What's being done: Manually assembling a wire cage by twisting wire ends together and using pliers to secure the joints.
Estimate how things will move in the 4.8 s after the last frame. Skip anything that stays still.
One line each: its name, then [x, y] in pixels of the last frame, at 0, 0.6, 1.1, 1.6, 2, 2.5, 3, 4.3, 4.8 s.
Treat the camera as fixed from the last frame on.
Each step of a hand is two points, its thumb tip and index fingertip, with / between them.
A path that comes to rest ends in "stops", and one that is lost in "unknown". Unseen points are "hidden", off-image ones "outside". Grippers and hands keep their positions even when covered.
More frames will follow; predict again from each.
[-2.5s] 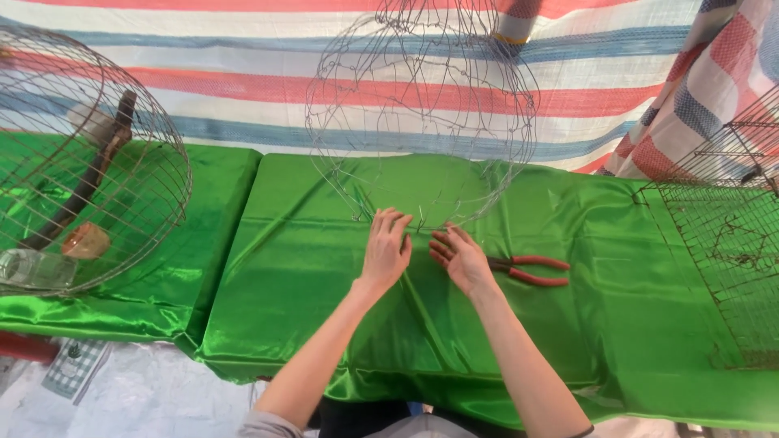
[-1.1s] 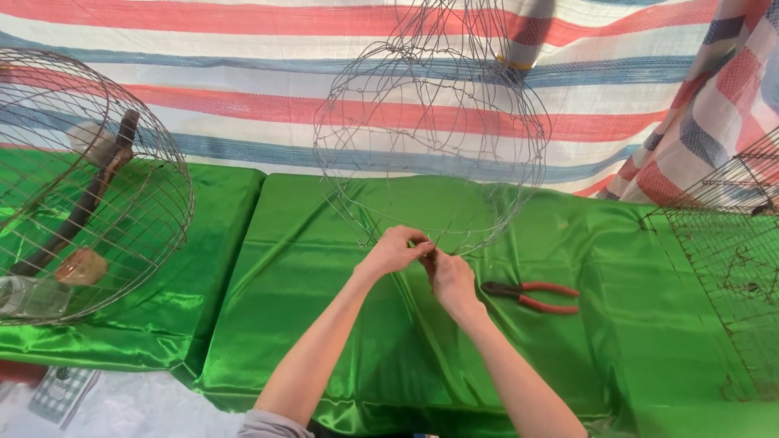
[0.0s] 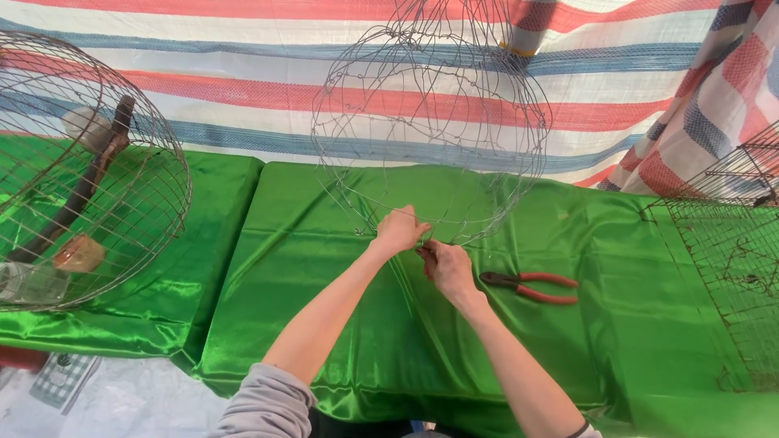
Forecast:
red-handled pliers: [522, 285] [522, 285] [522, 285] [522, 285] [522, 285] [523, 285] [524, 285] [473, 255] [469, 274]
left hand: [426, 225]/[413, 226] [427, 230]/[424, 232] [430, 236]/[408, 220] [423, 234]/[423, 238] [426, 236]/[424, 241] [427, 233]/[425, 238] [427, 235]/[426, 241] [426, 238]/[429, 240] [427, 234]/[430, 235]
right hand: [421, 251]/[420, 259] [426, 256]/[424, 256] [425, 254]/[425, 256] [425, 257]/[423, 254] [436, 266]/[433, 252] [538, 310]/[537, 276] [550, 305]/[539, 279] [496, 289]/[492, 250] [472, 296]/[481, 283]

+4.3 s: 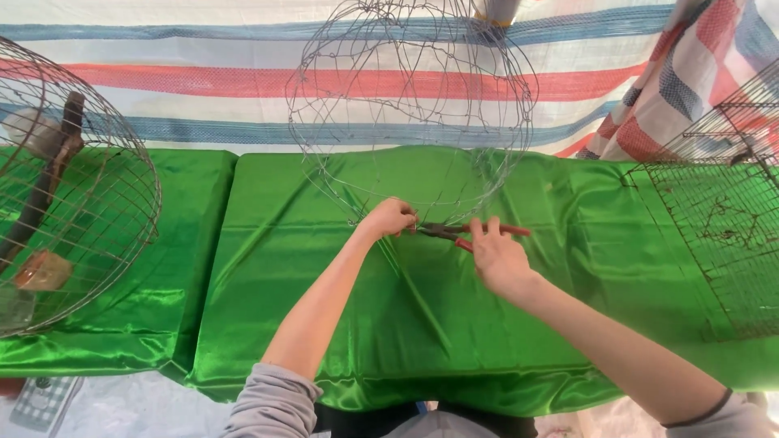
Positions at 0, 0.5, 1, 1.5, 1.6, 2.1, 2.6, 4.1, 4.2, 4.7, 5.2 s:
red-handled pliers: [461, 235] [459, 254] [455, 256] [451, 243] [450, 242] [452, 236] stops
left hand: [414, 221]/[416, 223] [414, 217]/[417, 218] [414, 218]/[416, 219] [411, 216]/[417, 219] [409, 215]/[416, 218] [407, 217]/[416, 221] [404, 222]/[410, 218] [414, 237]/[415, 233] stops
right hand: [487, 266]/[480, 228] [464, 276]/[472, 261] [453, 259]/[455, 272] [452, 250]/[450, 256] [453, 251]/[449, 256] [451, 247]/[462, 261] [452, 245]/[457, 257] [456, 254]/[457, 250] [454, 255]/[458, 252] [456, 248]/[461, 245] [458, 248]/[461, 245]

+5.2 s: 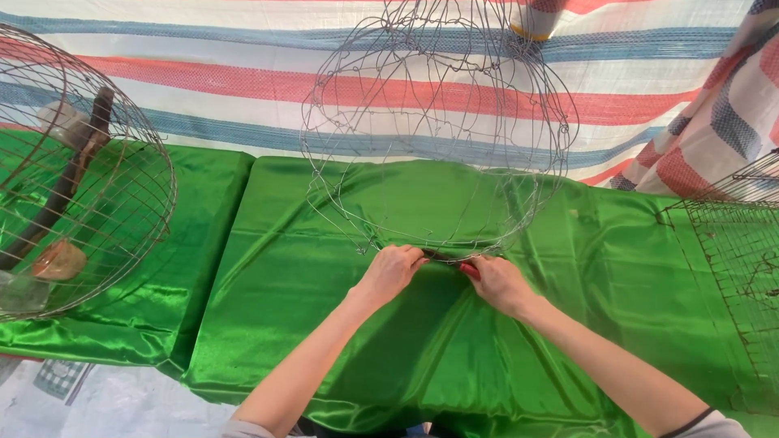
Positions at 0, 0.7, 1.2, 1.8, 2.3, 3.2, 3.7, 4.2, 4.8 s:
red-handled pliers: [465, 264] [465, 263] [475, 308] [511, 320] [578, 258] [558, 272] stops
left hand: [425, 260]/[420, 263] [420, 266]/[425, 261] [422, 268]/[426, 253] [435, 268]/[433, 253] [432, 262]/[436, 258] [421, 270]/[436, 251] [434, 270]/[436, 263] [433, 270]/[430, 268] [438, 263]/[427, 266]
right hand: [466, 277]/[470, 274] [474, 283]/[473, 271] [480, 319]/[475, 314] [516, 334]/[513, 333] [570, 277]/[591, 271] [466, 271]/[476, 249] [446, 271]/[448, 271] [446, 276]/[448, 272] [449, 268]/[458, 259]

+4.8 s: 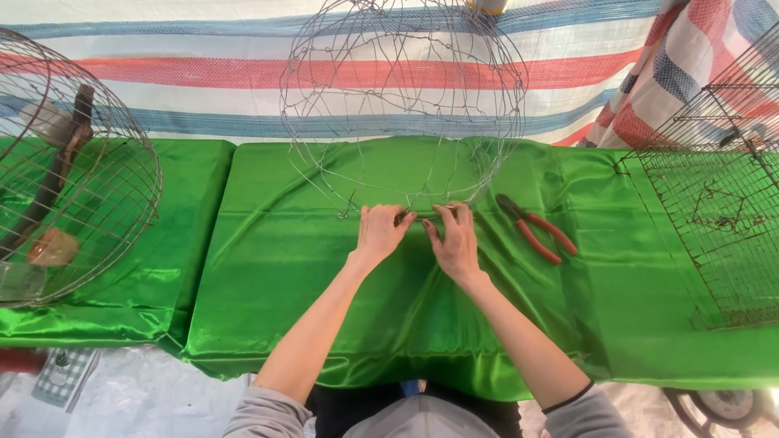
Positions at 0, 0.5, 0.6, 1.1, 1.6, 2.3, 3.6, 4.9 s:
silver wire cage frame: [403, 96] [401, 90] [403, 89] [401, 87] [400, 84] [394, 79] [392, 81] [393, 86]
left hand: [416, 216]/[407, 223] [414, 213]/[406, 220] [414, 212]/[407, 219] [414, 206]/[408, 214] [411, 203]/[406, 211] [397, 192]/[398, 201] [400, 200]/[398, 208] [398, 200]/[391, 206]
right hand: [427, 220]/[434, 212] [487, 200]/[479, 196] [488, 199]/[480, 194] [477, 197]/[473, 192] [474, 191]/[467, 184] [463, 183]/[458, 177] [452, 197]/[443, 189] [468, 189]/[442, 189]

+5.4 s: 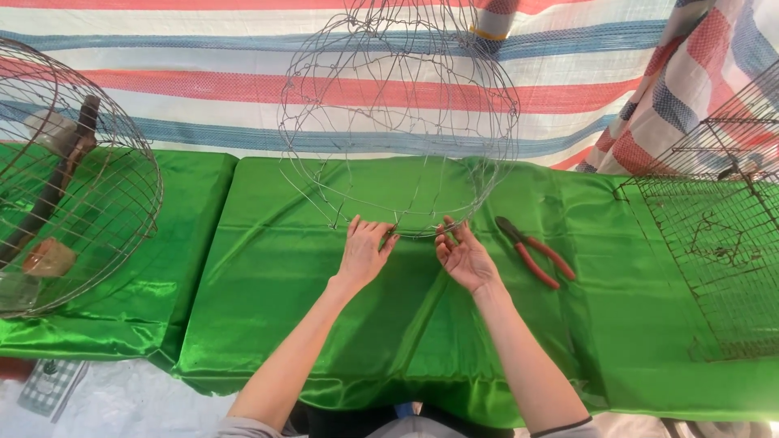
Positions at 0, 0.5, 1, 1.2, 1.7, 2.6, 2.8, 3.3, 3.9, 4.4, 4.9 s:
left hand: [398, 237]/[394, 232] [394, 235]/[395, 229] [382, 249]/[386, 224] [332, 246]/[340, 243] [332, 224]/[332, 219] [291, 202]/[299, 190] [287, 184]/[299, 178] [295, 175]/[299, 174] [290, 178]/[300, 180] [318, 193]/[321, 187] [317, 197]/[321, 194]
right hand: [463, 224]/[446, 219] [445, 241]/[433, 237] [433, 231]/[419, 230] [438, 231]/[423, 231] [443, 229]/[429, 230] [447, 238]/[433, 240] [447, 238]/[433, 239] [448, 238]/[436, 238] [346, 244]/[367, 224] [342, 235]/[344, 218] [347, 237]/[343, 236]

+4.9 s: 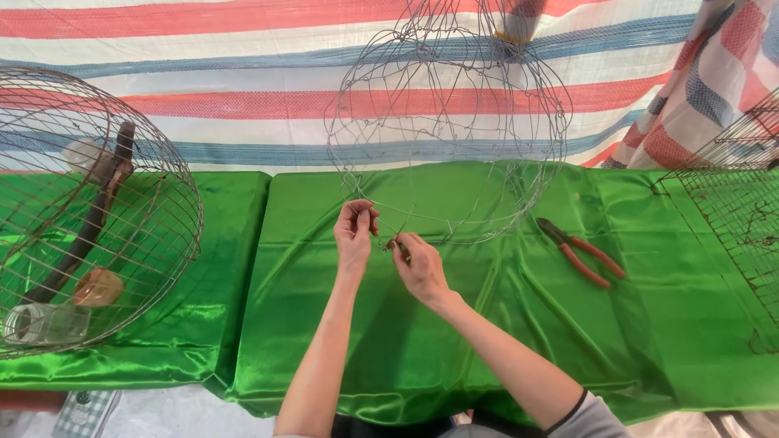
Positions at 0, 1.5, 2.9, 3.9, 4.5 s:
left hand: [366, 209]/[371, 206] [386, 228]/[385, 221] [380, 250]/[391, 243] [376, 242]/[379, 238] [399, 258]/[406, 251]
right hand: [395, 247]/[391, 246] [403, 240]/[399, 244] [397, 247]/[394, 239] [404, 249]/[395, 234] [417, 250]/[408, 231]

